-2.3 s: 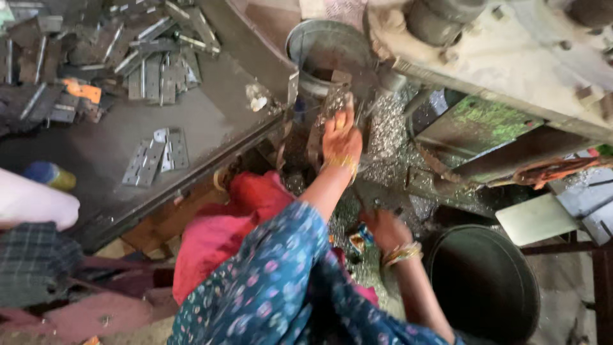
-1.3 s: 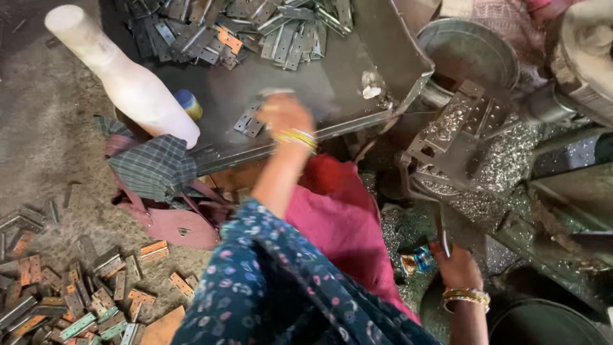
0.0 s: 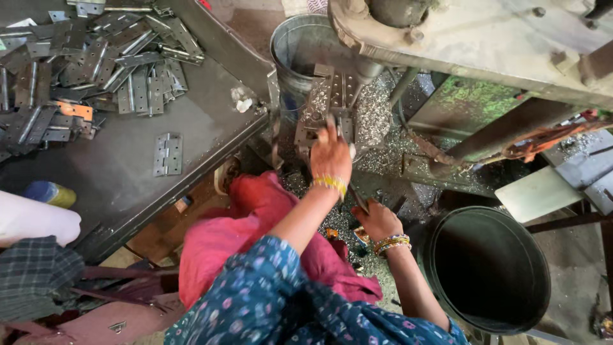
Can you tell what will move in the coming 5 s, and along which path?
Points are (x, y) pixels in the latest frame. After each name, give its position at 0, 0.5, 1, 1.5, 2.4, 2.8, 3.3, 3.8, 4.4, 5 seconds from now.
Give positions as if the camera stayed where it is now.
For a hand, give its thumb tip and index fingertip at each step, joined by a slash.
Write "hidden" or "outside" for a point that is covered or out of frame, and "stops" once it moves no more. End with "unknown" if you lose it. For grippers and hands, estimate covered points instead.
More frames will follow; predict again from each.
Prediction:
steel butt hinge: (339, 129) (336, 115) (343, 87) (343, 93) (348, 111) (341, 115) (339, 115) (338, 106) (340, 94) (174, 141)
left hand: (341, 134)/(337, 125) (342, 136)/(334, 124) (341, 128)/(337, 119) (341, 119)/(338, 108) (352, 126)/(350, 121) (348, 140)/(340, 131) (342, 139)/(337, 131) (342, 129)/(337, 123) (342, 116)/(335, 102) (183, 142)/(171, 139)
right hand: (351, 208)/(366, 209) (351, 224)/(360, 219) (358, 217)/(366, 220) (360, 215)/(371, 218) (357, 208)/(371, 210) (357, 206)/(373, 213) (356, 216)/(363, 214) (356, 216)/(366, 220) (363, 215)/(376, 217) (364, 211)/(378, 213)

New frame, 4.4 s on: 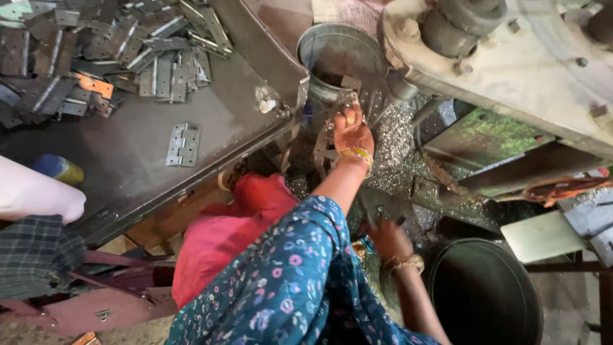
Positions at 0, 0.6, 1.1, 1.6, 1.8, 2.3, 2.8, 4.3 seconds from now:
steel butt hinge: (362, 108) (190, 130) hidden hidden hidden hidden hidden hidden
steel butt hinge: (183, 145) (183, 145) (183, 145) (360, 144) (357, 140) (357, 123) (359, 106) (358, 138)
left hand: (360, 131)/(354, 115) (197, 133)/(186, 129) (179, 126)/(162, 118) (349, 163)/(351, 149) (364, 161)/(357, 143) (356, 146)/(352, 136) (360, 137)/(358, 128) (360, 160)/(355, 151)

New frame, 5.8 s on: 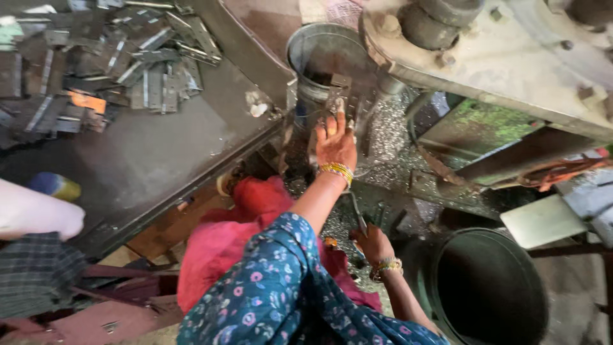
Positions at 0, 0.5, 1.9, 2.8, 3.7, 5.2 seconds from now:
bent metal press lever: (355, 209) (361, 208) (377, 209) (366, 203) (363, 200) (353, 209)
steel butt hinge: (346, 111) (334, 114) hidden hidden hidden hidden
steel butt hinge: hidden hidden hidden (215, 106) (197, 119) (338, 132)
left hand: (357, 132)/(354, 125) (336, 133)/(334, 120) (212, 114)/(197, 94) (218, 134)/(194, 125) (208, 124)/(197, 112) (351, 146)/(347, 128)
right hand: (356, 236)/(363, 225) (361, 234)/(364, 232) (381, 231)/(391, 234) (368, 222)/(381, 232) (364, 221)/(377, 226) (355, 227)/(367, 231)

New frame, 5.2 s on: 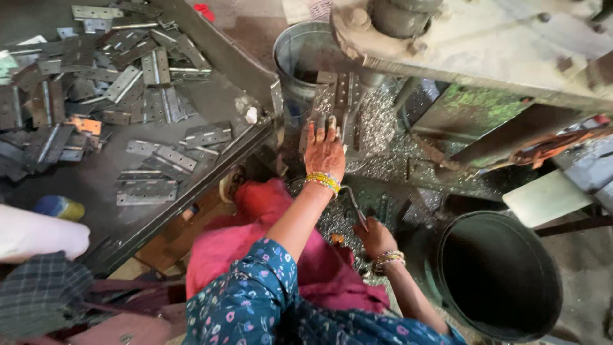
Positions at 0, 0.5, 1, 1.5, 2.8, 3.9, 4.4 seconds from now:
steel butt hinge: (330, 129) (342, 107) (346, 98) (343, 142) (341, 126) (341, 109) (333, 102)
left hand: (345, 142)/(339, 124) (345, 135)/(340, 128) (347, 124)/(344, 111) (344, 155)/(342, 140) (343, 143)/(338, 137) (348, 125)/(344, 120) (328, 121)/(329, 111)
right hand: (358, 222)/(370, 225) (363, 222)/(374, 224) (365, 223)/(375, 223) (377, 192)/(387, 186) (362, 219)/(374, 222) (361, 230)/(364, 227) (362, 226)/(368, 226)

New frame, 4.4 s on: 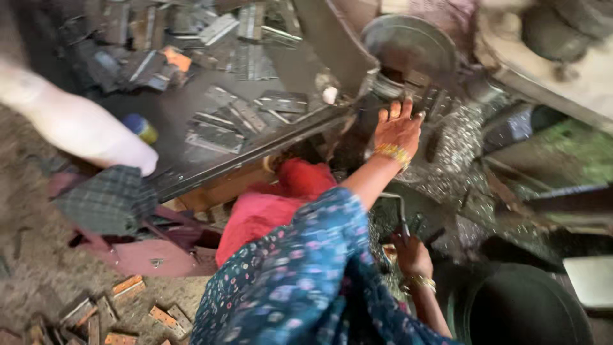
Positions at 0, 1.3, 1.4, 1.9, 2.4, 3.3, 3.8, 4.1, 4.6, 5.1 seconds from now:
steel butt hinge: (283, 102) (414, 141) (413, 130) (421, 119) (428, 104) (410, 166) (409, 142) (421, 128) (419, 124) (415, 116)
left hand: (401, 123)/(406, 113) (415, 160)/(408, 151) (415, 158)/(407, 152) (412, 146)/(409, 132) (416, 133)/(418, 114) (407, 174)/(414, 162) (412, 160)/(409, 138) (415, 154)/(406, 145) (418, 144)/(411, 135) (415, 135)/(412, 127)
right hand: (394, 237)/(399, 240) (401, 227)/(415, 235) (397, 232)/(411, 239) (396, 236)/(398, 238) (391, 234)/(400, 237) (415, 215)/(425, 215) (403, 221)/(415, 218) (398, 229)/(408, 229) (393, 235)/(401, 236) (389, 239)/(395, 237)

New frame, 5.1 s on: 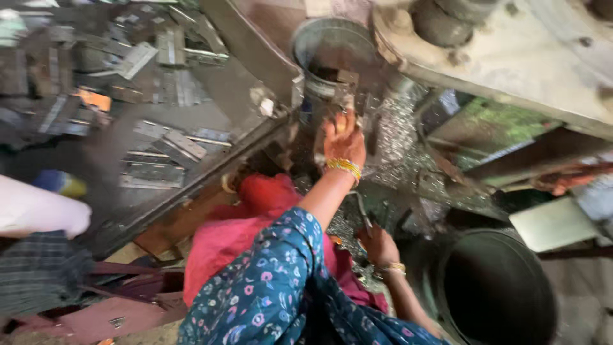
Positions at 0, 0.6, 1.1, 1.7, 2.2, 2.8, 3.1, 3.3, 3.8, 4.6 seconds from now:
steel butt hinge: (353, 113) (359, 107) (277, 121) hidden hidden hidden hidden hidden hidden hidden
steel butt hinge: (249, 128) (249, 128) (249, 128) (254, 109) (261, 109) (355, 124) (356, 124) (357, 122) (362, 98) (365, 98)
left hand: (359, 130)/(355, 122) (364, 124)/(358, 115) (283, 126)/(285, 124) (252, 115)/(239, 102) (269, 121)/(268, 112) (361, 148)/(354, 138) (359, 146)/(355, 135) (358, 147)/(354, 137) (359, 136)/(356, 122) (360, 125)/(357, 111)
right hand: (359, 233)/(364, 230) (369, 224)/(379, 223) (367, 229)/(371, 228) (369, 224)/(378, 226) (365, 224)/(373, 225) (364, 222)/(377, 228) (365, 225)/(375, 227) (361, 225)/(370, 227) (362, 232)/(366, 226) (357, 226)/(368, 230)

